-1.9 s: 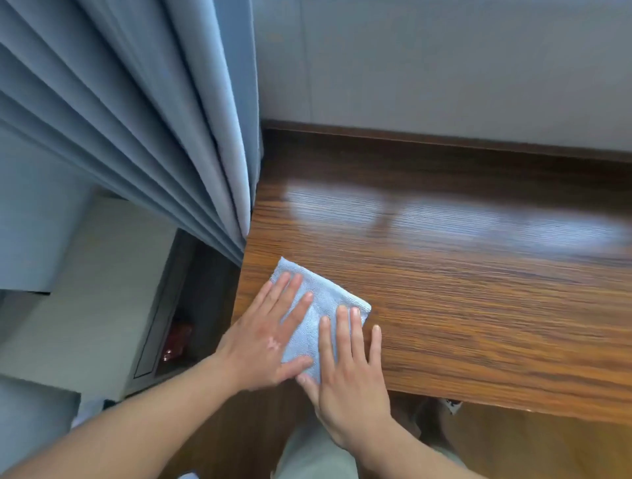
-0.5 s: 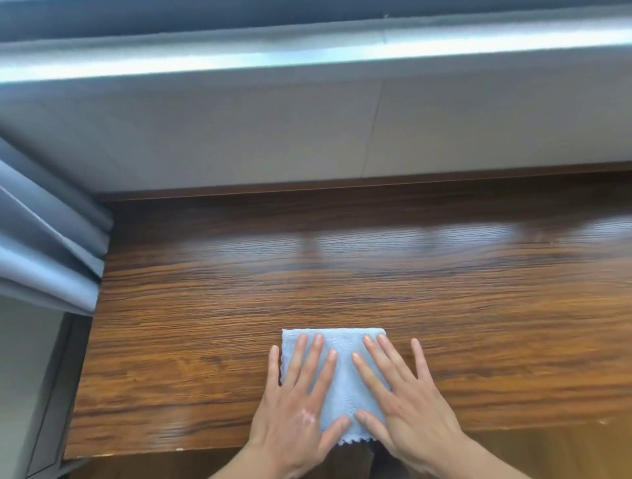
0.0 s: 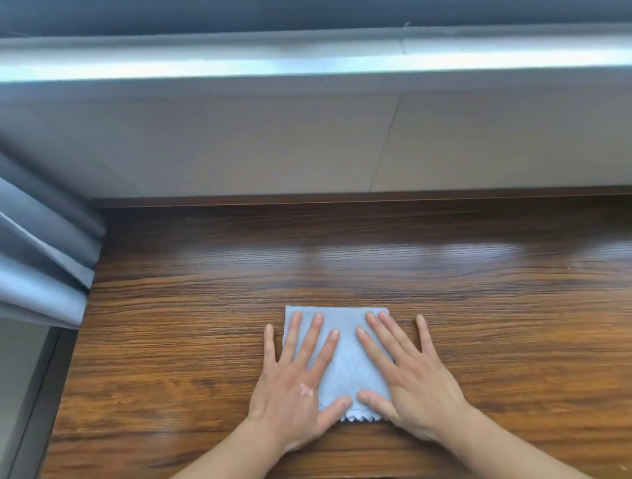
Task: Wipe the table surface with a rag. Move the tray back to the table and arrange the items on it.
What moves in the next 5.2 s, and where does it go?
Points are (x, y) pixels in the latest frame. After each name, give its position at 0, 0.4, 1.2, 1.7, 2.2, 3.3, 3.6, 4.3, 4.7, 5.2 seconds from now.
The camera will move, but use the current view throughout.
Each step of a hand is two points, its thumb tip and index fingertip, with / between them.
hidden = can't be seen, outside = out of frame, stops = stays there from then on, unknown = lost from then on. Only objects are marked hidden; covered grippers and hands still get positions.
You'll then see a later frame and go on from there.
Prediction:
light gray folded rag: (339, 361) (343, 268) (343, 253) (341, 257) (341, 257) hidden hidden hidden hidden hidden
left hand: (345, 405)/(330, 337) (353, 293)/(338, 239) (355, 276)/(339, 226) (265, 316)/(239, 239) outside/(283, 370) outside outside outside outside outside
right hand: (361, 393)/(363, 330) (361, 289)/(362, 240) (362, 270)/(362, 226) (411, 346)/(443, 265) outside/(503, 469) outside outside outside outside outside

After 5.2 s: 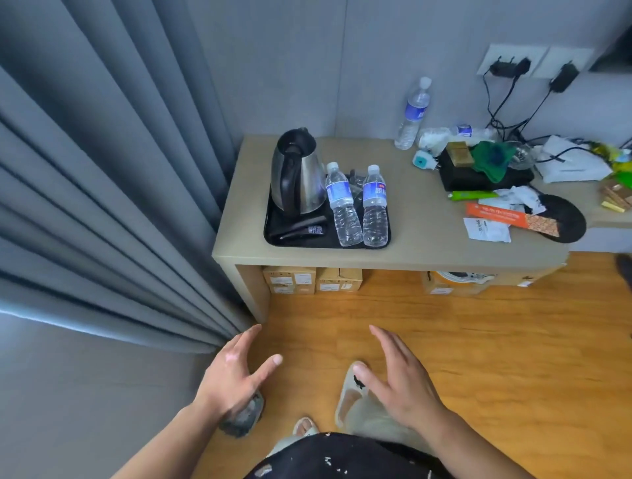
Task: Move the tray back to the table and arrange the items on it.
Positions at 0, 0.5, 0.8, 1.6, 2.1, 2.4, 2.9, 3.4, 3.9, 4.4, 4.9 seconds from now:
black tray: (327, 217) (327, 217) (327, 217) (327, 218) (330, 221) (327, 211) (278, 215) (195, 366) outside hidden hidden
steel kettle with black lid: (297, 175) (297, 175) (297, 175) (297, 180) (297, 179) (286, 169) (213, 183) (67, 386) outside hidden hidden
water bottle with blue label: (342, 204) (342, 204) (342, 204) (343, 210) (345, 211) (343, 200) (295, 195) (206, 336) outside hidden hidden
water bottle with blue label: (374, 205) (374, 205) (374, 205) (376, 208) (378, 208) (379, 192) (328, 172) (237, 282) outside hidden hidden
clear drinking glass: hidden (358, 176) (358, 176) (357, 174) (357, 175) (354, 159) (289, 145) (163, 270) outside hidden hidden
clear drinking glass: hidden (355, 192) (355, 192) (355, 192) (356, 193) (354, 178) (297, 167) (192, 292) outside hidden hidden
flat black remote control: (300, 224) (300, 224) (300, 224) (306, 222) (307, 223) (304, 216) (256, 240) (173, 438) outside hidden hidden
slim black remote with white label: (303, 233) (303, 233) (303, 233) (309, 231) (311, 234) (310, 229) (267, 244) (193, 428) outside outside hidden
left hand: (278, 355)/(259, 326) (285, 246)/(258, 236) (291, 215)/(258, 205) (300, 232)/(273, 206) (303, 230)/(276, 208) (301, 226)/(272, 221) (259, 237)/(213, 236) (175, 463)/(80, 473) outside unknown
right hand: (360, 364)/(371, 322) (355, 259)/(364, 241) (376, 217)/(385, 209) (356, 213)/(384, 192) (355, 227)/(384, 194) (358, 215)/(384, 174) (326, 220)/(331, 153) (263, 358)/(235, 260) outside unknown

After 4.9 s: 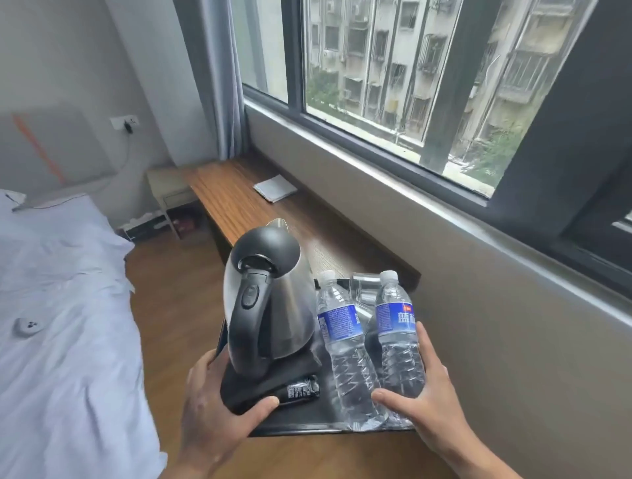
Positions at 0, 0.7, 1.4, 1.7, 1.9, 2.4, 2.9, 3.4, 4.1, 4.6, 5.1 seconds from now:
black tray: (322, 358) (219, 230) (180, 167) (170, 152) (173, 147) (190, 142) (188, 143) (193, 147) (205, 167) stops
steel kettle with black lid: (269, 294) (195, 201) (167, 147) (163, 133) (168, 130) (187, 127) (196, 126) (202, 130) (213, 150) stops
water bottle with blue label: (345, 349) (241, 232) (198, 170) (185, 156) (188, 153) (201, 149) (197, 150) (201, 154) (213, 174) stops
water bottle with blue label: (398, 341) (270, 221) (217, 161) (202, 149) (204, 147) (215, 146) (206, 151) (209, 155) (220, 176) stops
clear drinking glass: (365, 288) (266, 201) (222, 153) (212, 142) (215, 141) (229, 141) (228, 147) (232, 152) (241, 172) stops
clear drinking glass: (364, 317) (256, 212) (211, 157) (199, 146) (202, 143) (215, 141) (211, 145) (215, 150) (225, 170) stops
flat black remote control: (276, 380) (181, 229) (148, 161) (140, 142) (146, 136) (167, 128) (169, 126) (175, 130) (189, 152) stops
slim black remote with white label: (290, 391) (184, 229) (149, 158) (138, 139) (145, 133) (163, 125) (163, 122) (170, 126) (184, 149) stops
left hand: (272, 401)/(239, 346) (190, 263)/(168, 228) (158, 187)/(150, 171) (149, 168)/(144, 149) (153, 163)/(149, 141) (171, 157)/(173, 139) (173, 150)/(185, 143) (179, 152)/(190, 150) (191, 173)/(201, 167) stops
right hand: (373, 403)/(416, 319) (245, 253)/(290, 216) (192, 177)/(231, 157) (175, 161)/(216, 148) (179, 161)/(217, 146) (187, 151)/(226, 144) (177, 147)/(213, 147) (181, 148)/(216, 153) (193, 169)/(226, 174) (197, 174)/(228, 176) (198, 175)/(228, 176)

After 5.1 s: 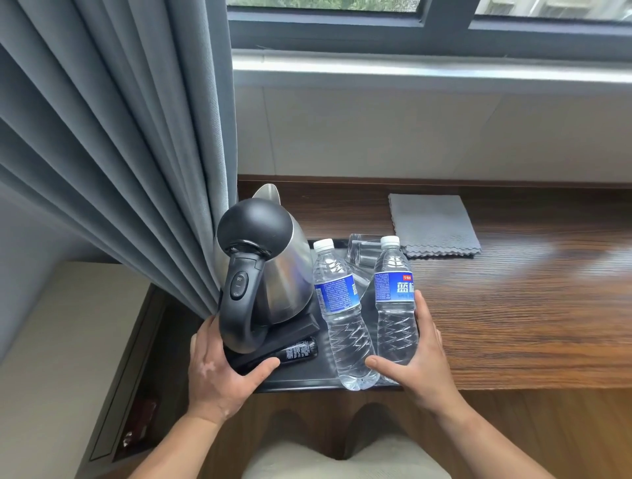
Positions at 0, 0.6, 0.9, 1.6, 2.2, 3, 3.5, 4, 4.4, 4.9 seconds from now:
water bottle with blue label: (342, 313) (348, 309) (348, 309) (347, 311) (345, 311) (364, 304) (363, 337) (357, 332) (357, 321) (358, 321)
water bottle with blue label: (395, 303) (404, 303) (404, 303) (400, 306) (397, 306) (410, 302) (415, 334) (410, 331) (411, 323) (412, 323)
flat black remote control: (276, 338) (275, 352) stops
slim black remote with white label: (288, 353) (276, 370) stops
left hand: (275, 356)/(231, 318) (257, 410)/(200, 353) (305, 401)/(247, 351) (367, 329)/(333, 316) (369, 332)/(337, 312) (378, 344)/(358, 301) (370, 365)/(355, 316) (378, 369)/(348, 318) (358, 367)/(350, 333) (372, 370)/(349, 323)
right hand: (365, 363)/(413, 288) (422, 353)/(445, 279) (426, 362)/(442, 286) (389, 327)/(408, 280) (385, 330)/(399, 298) (397, 342)/(417, 285) (396, 369)/(424, 317) (395, 367)/(406, 319) (383, 365)/(404, 327) (384, 366)/(402, 324)

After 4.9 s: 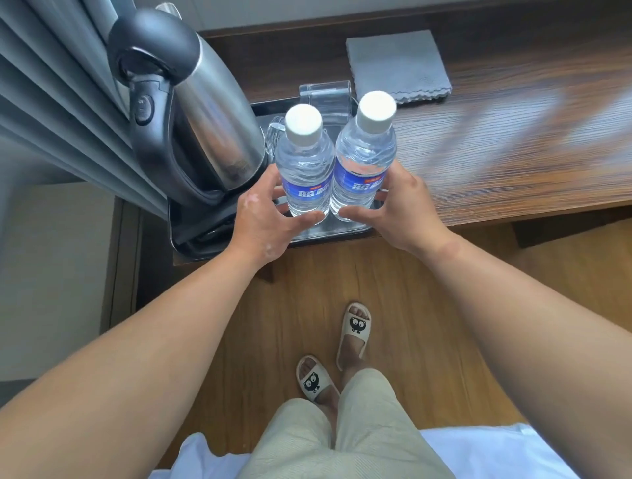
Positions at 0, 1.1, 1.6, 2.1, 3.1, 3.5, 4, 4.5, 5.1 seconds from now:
water bottle with blue label: (305, 164) (313, 178) (311, 183) stops
water bottle with blue label: (362, 156) (372, 165) stops
clear drinking glass: (327, 101) (327, 101) (327, 101) (327, 101) (327, 100) (340, 116) stops
clear drinking glass: (275, 137) (275, 137) (275, 137) (275, 137) (275, 137) (275, 137) (295, 140) (295, 129) (293, 107)
left hand: (326, 213)/(300, 172) (331, 228)/(306, 176) (268, 218)/(250, 142) (311, 55)/outside (326, 84)/(279, 34) (315, 98)/(283, 62) (295, 118)/(276, 89) (294, 137)/(277, 117) (294, 144)/(279, 123)
right hand: (341, 211)/(356, 167) (344, 222)/(361, 177) (394, 214)/(419, 137) (386, 102)/(391, 34) (331, 111)/(311, 64) (344, 129)/(334, 86) (270, 129)/(278, 109) (270, 123)/(285, 109) (294, 119)/(291, 91)

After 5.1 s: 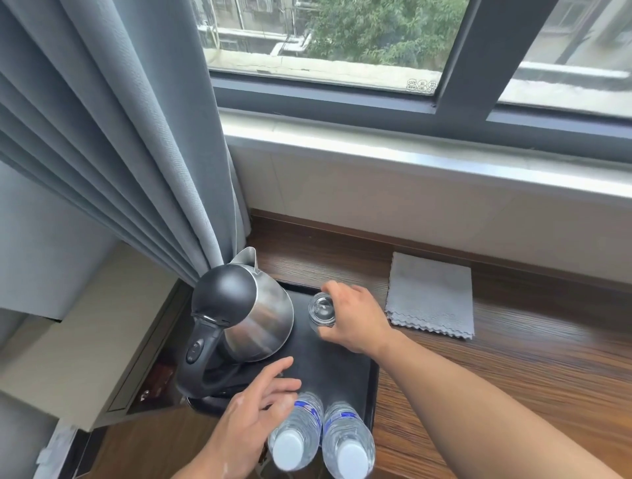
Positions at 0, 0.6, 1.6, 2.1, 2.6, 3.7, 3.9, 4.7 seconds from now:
flat black remote control: outside outside outside (169, 415) (194, 403) (231, 385) (225, 388) (231, 382)
left hand: (291, 400)/(293, 360) (290, 406)/(297, 371) (194, 398)/(204, 364) (203, 387)/(213, 363) (209, 365)/(225, 356) (216, 356)/(229, 354) (204, 367)/(214, 351) (196, 426)/(206, 385)
right hand: (319, 326)/(326, 298) (357, 339)/(375, 284) (183, 469)/(218, 423) (241, 423)/(261, 397) (238, 418)/(266, 397) (232, 428)/(267, 400) (233, 432)/(265, 405) (234, 442)/(270, 398)

